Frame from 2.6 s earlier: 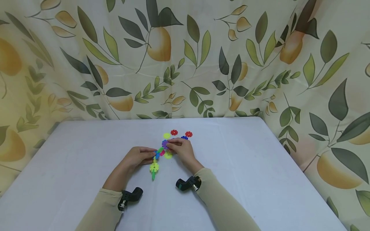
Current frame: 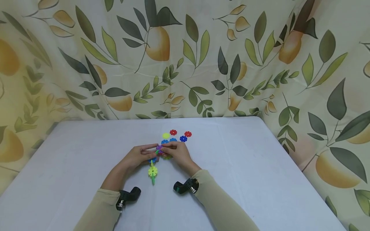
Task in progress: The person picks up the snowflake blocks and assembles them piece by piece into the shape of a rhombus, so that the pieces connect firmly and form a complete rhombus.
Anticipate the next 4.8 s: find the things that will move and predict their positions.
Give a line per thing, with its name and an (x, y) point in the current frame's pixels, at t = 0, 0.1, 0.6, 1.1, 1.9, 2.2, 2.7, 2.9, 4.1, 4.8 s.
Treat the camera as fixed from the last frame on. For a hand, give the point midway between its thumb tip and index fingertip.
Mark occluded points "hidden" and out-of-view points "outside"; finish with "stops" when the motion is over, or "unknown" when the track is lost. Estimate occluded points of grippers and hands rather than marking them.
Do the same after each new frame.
yellow snowflake block: (167, 157) (167, 157) (167, 157) (167, 157) (167, 157) (167, 157) (167, 155) (167, 154) (169, 148) (169, 147)
right hand: (168, 147) (168, 147) (169, 147) (168, 148) (175, 148) (174, 152) (173, 154) (173, 153) (177, 146) (176, 145)

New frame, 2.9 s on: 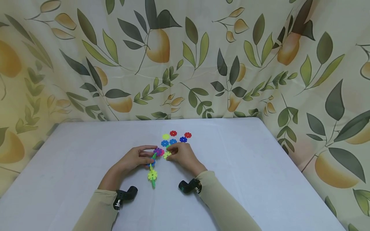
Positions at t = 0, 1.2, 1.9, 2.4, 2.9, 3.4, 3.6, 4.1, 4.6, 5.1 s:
multicolored snowflake block chain: (152, 169) (154, 171) (155, 171) (154, 171) (154, 172) (155, 171) (155, 171) (152, 171) (148, 176) (148, 176)
purple snowflake block: (158, 151) (162, 153) (163, 154) (164, 154) (164, 156) (164, 156) (163, 156) (160, 158) (155, 164) (154, 164)
yellow snowflake block: (167, 155) (169, 149) (169, 148) (168, 149) (167, 150) (167, 150) (167, 150) (164, 152) (159, 156) (157, 155)
right hand: (172, 154) (177, 146) (176, 145) (176, 148) (175, 149) (175, 149) (174, 149) (172, 151) (167, 152) (166, 154)

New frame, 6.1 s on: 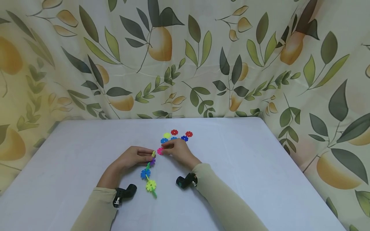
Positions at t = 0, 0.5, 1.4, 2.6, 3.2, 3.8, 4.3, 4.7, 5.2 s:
right hand: (168, 149) (167, 151) (172, 146) (170, 148) (170, 150) (170, 148) (170, 147) (169, 148) (179, 143)

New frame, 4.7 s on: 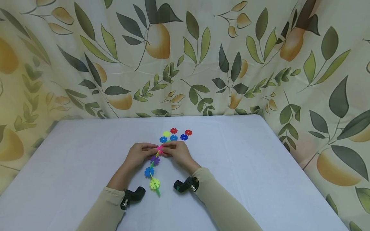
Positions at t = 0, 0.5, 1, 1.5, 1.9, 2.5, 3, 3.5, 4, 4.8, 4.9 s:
red snowflake block: (188, 132) (188, 132) (188, 132) (187, 132) (189, 133) (191, 136) (186, 143) (174, 152) (166, 155) stops
right hand: (169, 147) (178, 142) (198, 127) (194, 131) (195, 131) (198, 133) (194, 142) (182, 153) (174, 155) stops

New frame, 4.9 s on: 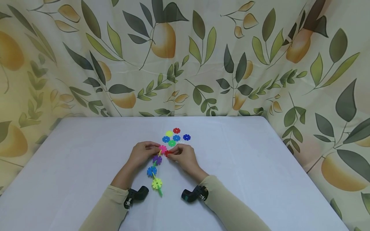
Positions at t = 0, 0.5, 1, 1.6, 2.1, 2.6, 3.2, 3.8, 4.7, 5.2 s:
right hand: (175, 154) (174, 154) (173, 155) (173, 154) (173, 154) (186, 141) (173, 154) (173, 154) (180, 144) (193, 132)

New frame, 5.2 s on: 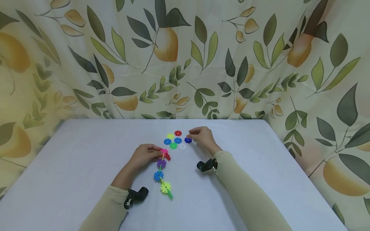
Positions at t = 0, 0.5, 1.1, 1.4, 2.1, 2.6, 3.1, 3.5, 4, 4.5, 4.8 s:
dark blue snowflake block: (188, 140) (188, 139) (190, 141) (190, 146) (184, 155) (175, 161) (171, 162) stops
right hand: (194, 134) (193, 139) (197, 140) (198, 143) (191, 153) (183, 159) stops

